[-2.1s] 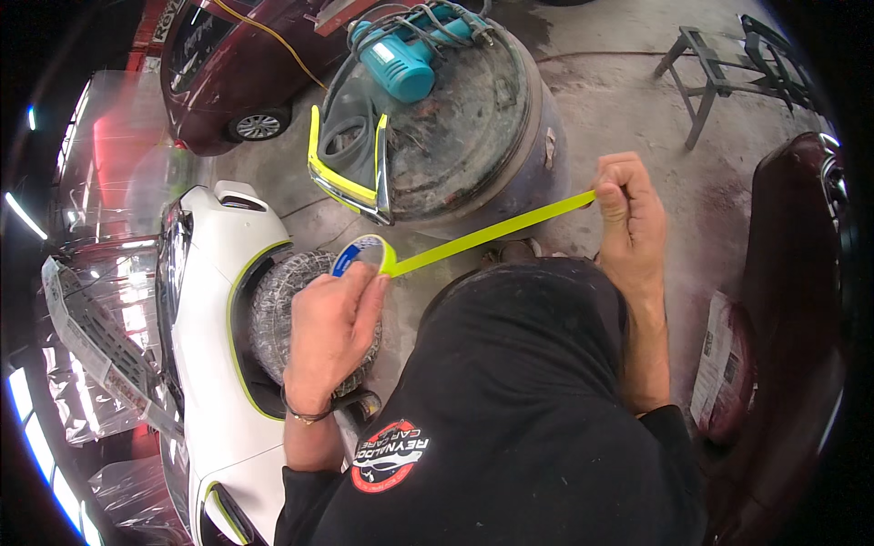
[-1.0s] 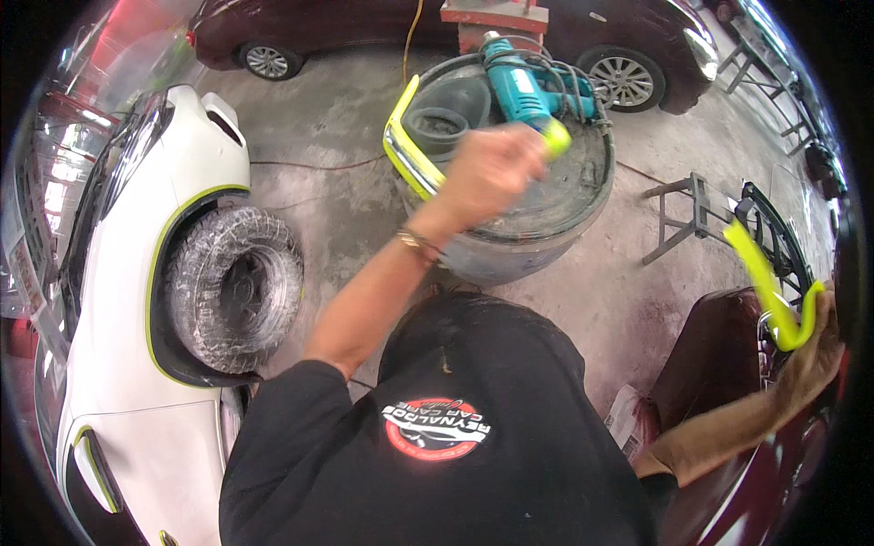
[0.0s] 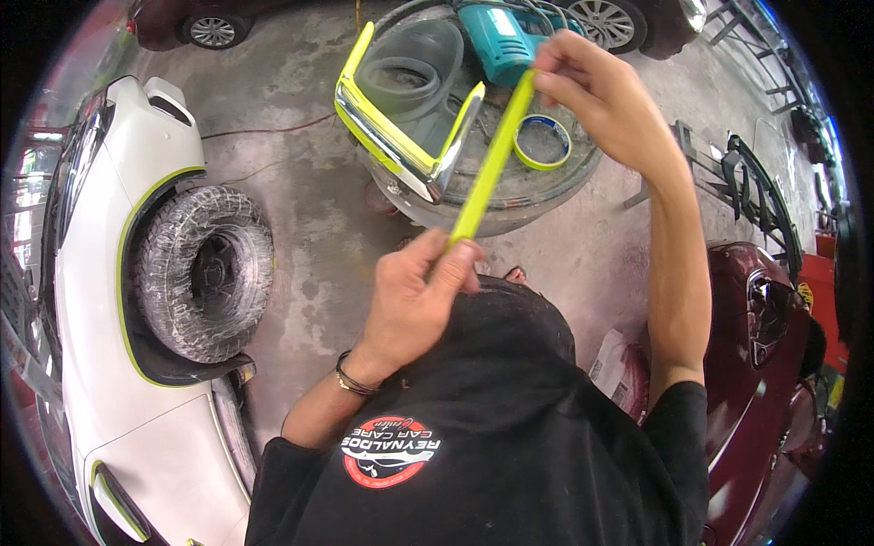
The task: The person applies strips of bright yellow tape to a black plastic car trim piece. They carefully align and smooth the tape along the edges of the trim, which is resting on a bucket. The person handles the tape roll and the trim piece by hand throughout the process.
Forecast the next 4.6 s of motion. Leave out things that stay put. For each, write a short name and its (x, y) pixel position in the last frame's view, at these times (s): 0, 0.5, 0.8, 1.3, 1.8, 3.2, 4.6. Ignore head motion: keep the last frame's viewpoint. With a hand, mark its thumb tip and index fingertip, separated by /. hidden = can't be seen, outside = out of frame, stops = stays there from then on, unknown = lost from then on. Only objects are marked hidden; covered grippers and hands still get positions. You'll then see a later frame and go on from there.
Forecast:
strip of yellow tape: (494, 157) (435, 141) (425, 141) (420, 144) (420, 146) (431, 154) (426, 156)
left hand: (466, 251)/(476, 259) (409, 214)/(426, 227) (394, 214)/(403, 205) (387, 219)/(403, 219) (388, 220)/(403, 222) (414, 217)/(424, 222) (414, 209)/(423, 213)
right hand: (538, 83)/(537, 72) (460, 73)/(463, 68) (449, 74)/(446, 73) (444, 80)/(443, 79) (442, 81)/(442, 80) (457, 84)/(451, 74) (469, 72)/(459, 59)

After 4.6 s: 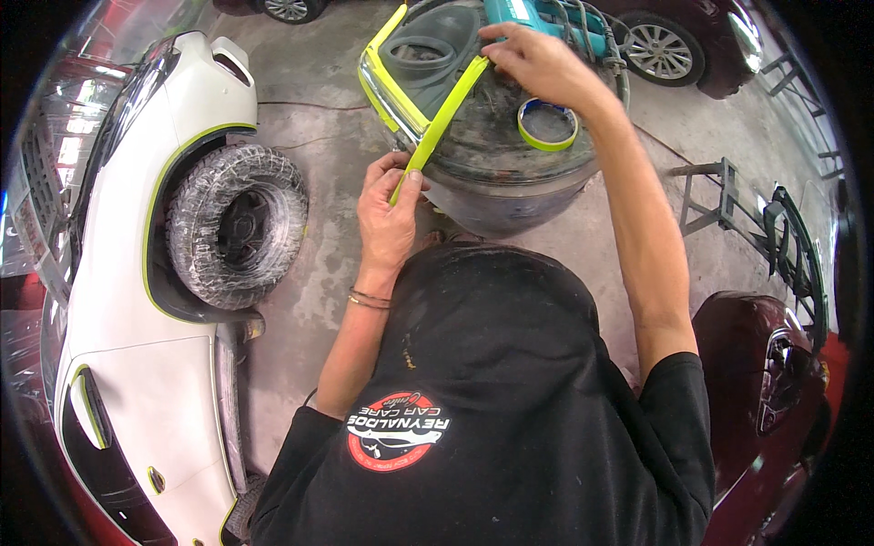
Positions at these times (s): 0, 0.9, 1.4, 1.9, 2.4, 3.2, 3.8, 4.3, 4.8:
black plastic car trim piece: (421, 75) (419, 72) (420, 72) (419, 74) (425, 66) (425, 64) (463, 13) (451, 37) (427, 58)
strip of yellow tape: (437, 127) (444, 129) (446, 131) (447, 132) (450, 124) (435, 141) (433, 101) (408, 113) (397, 120)
left hand: (417, 175)/(428, 182) (419, 179)/(428, 187) (423, 182)/(438, 191) (424, 182)/(438, 190) (420, 178)/(435, 185) (415, 177)/(428, 187) (403, 143)/(420, 155) (384, 128)/(397, 143) (380, 142)/(400, 146)
right hand: (488, 53)/(481, 42) (705, 181)/(702, 151) (688, 171)/(688, 140) (688, 164)/(688, 131) unknown

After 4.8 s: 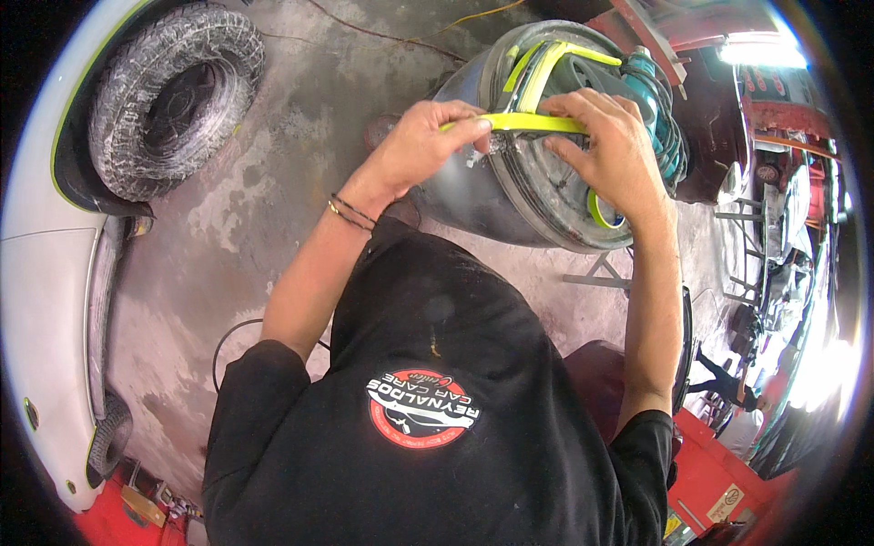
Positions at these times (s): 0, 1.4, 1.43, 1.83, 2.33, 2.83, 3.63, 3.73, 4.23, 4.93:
black plastic car trim piece: (563, 82) (558, 85) (558, 85) (562, 86) (560, 83) (560, 83) (569, 97) (572, 96) (566, 95) (570, 101)
strip of yellow tape: (516, 121) (513, 124) (513, 124) (516, 128) (506, 131) (504, 134) (524, 139) (527, 139) (520, 142) (519, 161)
left hand: (484, 127)/(491, 140) (476, 131)/(472, 146) (476, 132)/(471, 147) (481, 136)/(475, 151) (477, 137)/(479, 152) (477, 141)/(479, 154) (468, 143)/(467, 158) (469, 143)/(470, 157) (472, 147)/(475, 160) (487, 172)/(475, 172)
right hand: (559, 141)/(552, 111) (547, 144)/(546, 110) (547, 144)/(546, 110) (549, 146)/(549, 116) (526, 133)/(549, 119) (520, 140)/(558, 123) (602, 184)/(607, 160) (591, 184)/(598, 154) (588, 172)/(599, 140) (554, 177)/(562, 129)

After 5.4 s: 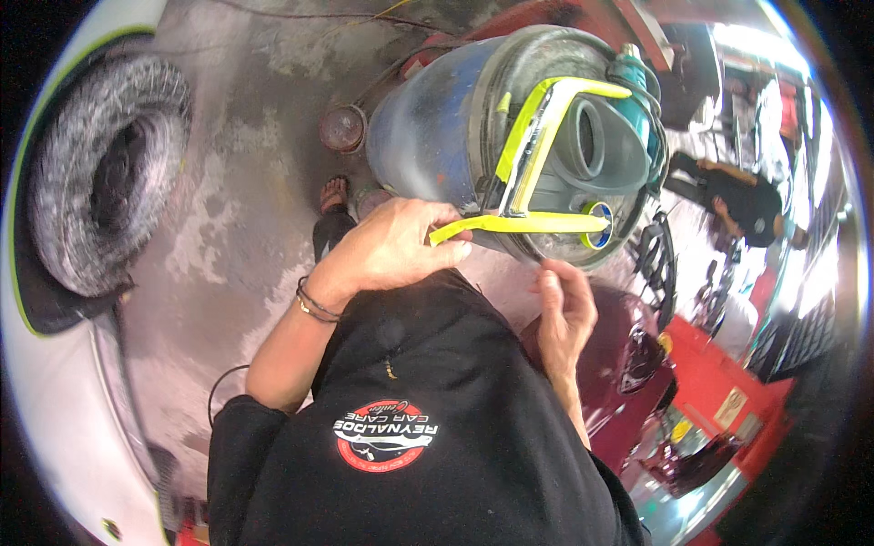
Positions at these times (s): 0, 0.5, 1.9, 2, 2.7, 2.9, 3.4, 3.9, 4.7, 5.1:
black plastic car trim piece: (565, 157) (545, 156) (591, 226) (583, 243) (391, 356) (349, 358) (283, 341) (277, 299) (307, 163) (310, 87)
strip of yellow tape: (515, 224) (511, 226) (592, 297) (587, 307) (422, 373) (385, 372) (294, 320) (292, 287) (328, 159) (343, 107)
left hand: (466, 249)/(452, 238) (444, 225)/(441, 243) (571, 324)/(618, 310) (568, 342)/(614, 330) (440, 355)/(447, 343) (392, 346)/(399, 332) (271, 348)/(262, 327) (259, 315)/(250, 291) (275, 185)/(276, 149) (287, 99)/(314, 64)
right hand: (546, 271)/(544, 256) (518, 235)/(490, 212) (553, 301)/(560, 267) (547, 315)/(554, 280) (449, 366)/(436, 333) (419, 368)/(405, 331) (348, 379)/(336, 303) (324, 305)/(313, 260) (326, 197)/(321, 138) (311, 130)/(331, 83)

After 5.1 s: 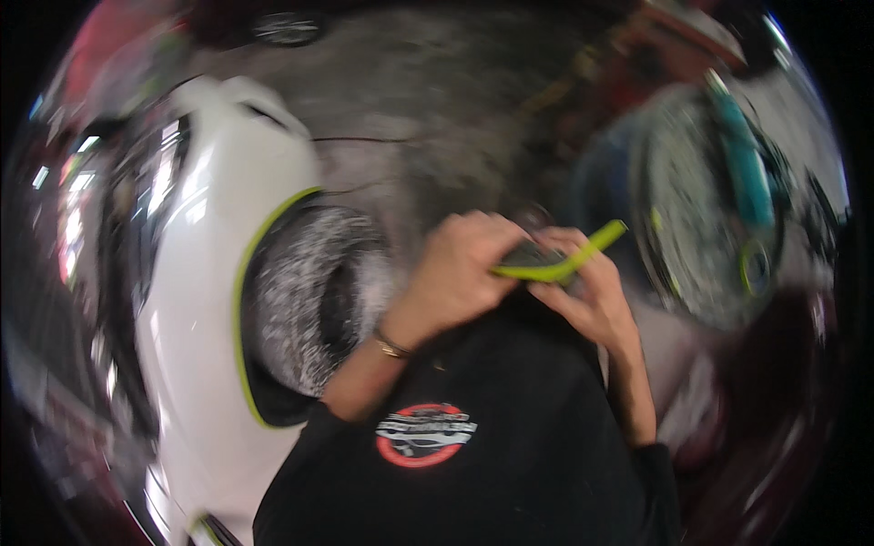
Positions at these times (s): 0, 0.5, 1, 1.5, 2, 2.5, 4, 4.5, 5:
black plastic car trim piece: (530, 261) (555, 245) (609, 277) (593, 263) (584, 244) (577, 239) (596, 251) (597, 249) (598, 242)
strip of yellow tape: (557, 272) (570, 269) (628, 255) (617, 241) (595, 232) (566, 263) (602, 261) (597, 247) (599, 245)
left hand: (517, 274)/(527, 246) (537, 258)/(583, 210) (603, 277)/(631, 240) (593, 251)/(613, 245) (566, 241)/(583, 233) (559, 246)/(589, 235) (571, 248)/(602, 243) (566, 243)/(592, 233) (571, 236)/(592, 225)
right hand: (540, 290)/(543, 253) (544, 280)/(566, 245) (581, 301)/(599, 291) (580, 289)/(603, 270) (592, 261)/(629, 232) (566, 282)/(587, 266) (617, 270)/(625, 270) (612, 251)/(626, 250) (607, 244)/(624, 247)

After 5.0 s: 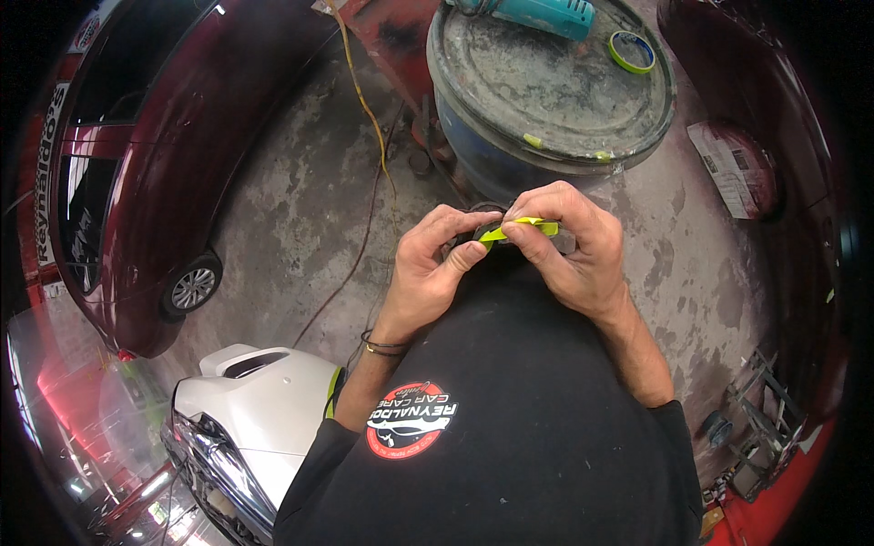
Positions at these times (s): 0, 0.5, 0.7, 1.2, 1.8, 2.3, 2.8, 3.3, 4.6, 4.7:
black plastic car trim piece: (505, 229) (505, 223) (499, 224) (486, 229) (487, 235) (484, 238) (492, 220) (601, 144) (604, 132) (595, 126)
strip of yellow tape: (508, 229) (500, 220) (494, 222) (483, 233) (480, 243) (464, 234) (470, 220) (615, 114) (602, 153) (596, 145)
left hand: (487, 246)/(491, 216) (474, 242)/(482, 219) (466, 244)/(475, 218) (457, 247)/(469, 221) (455, 259)/(469, 232) (430, 254)/(444, 229) (407, 231)/(443, 204) (407, 153)/(517, 72) (572, 170)/(581, 127) (563, 168)/(571, 121)
right hand: (509, 228)/(520, 214) (504, 206)/(515, 197) (501, 210)/(514, 204) (500, 220)/(514, 216) (497, 231)/(511, 221) (501, 258)/(507, 203) (533, 232)/(516, 177) (650, 203)/(656, 75) (633, 152)/(610, 74) (629, 146)/(602, 66)

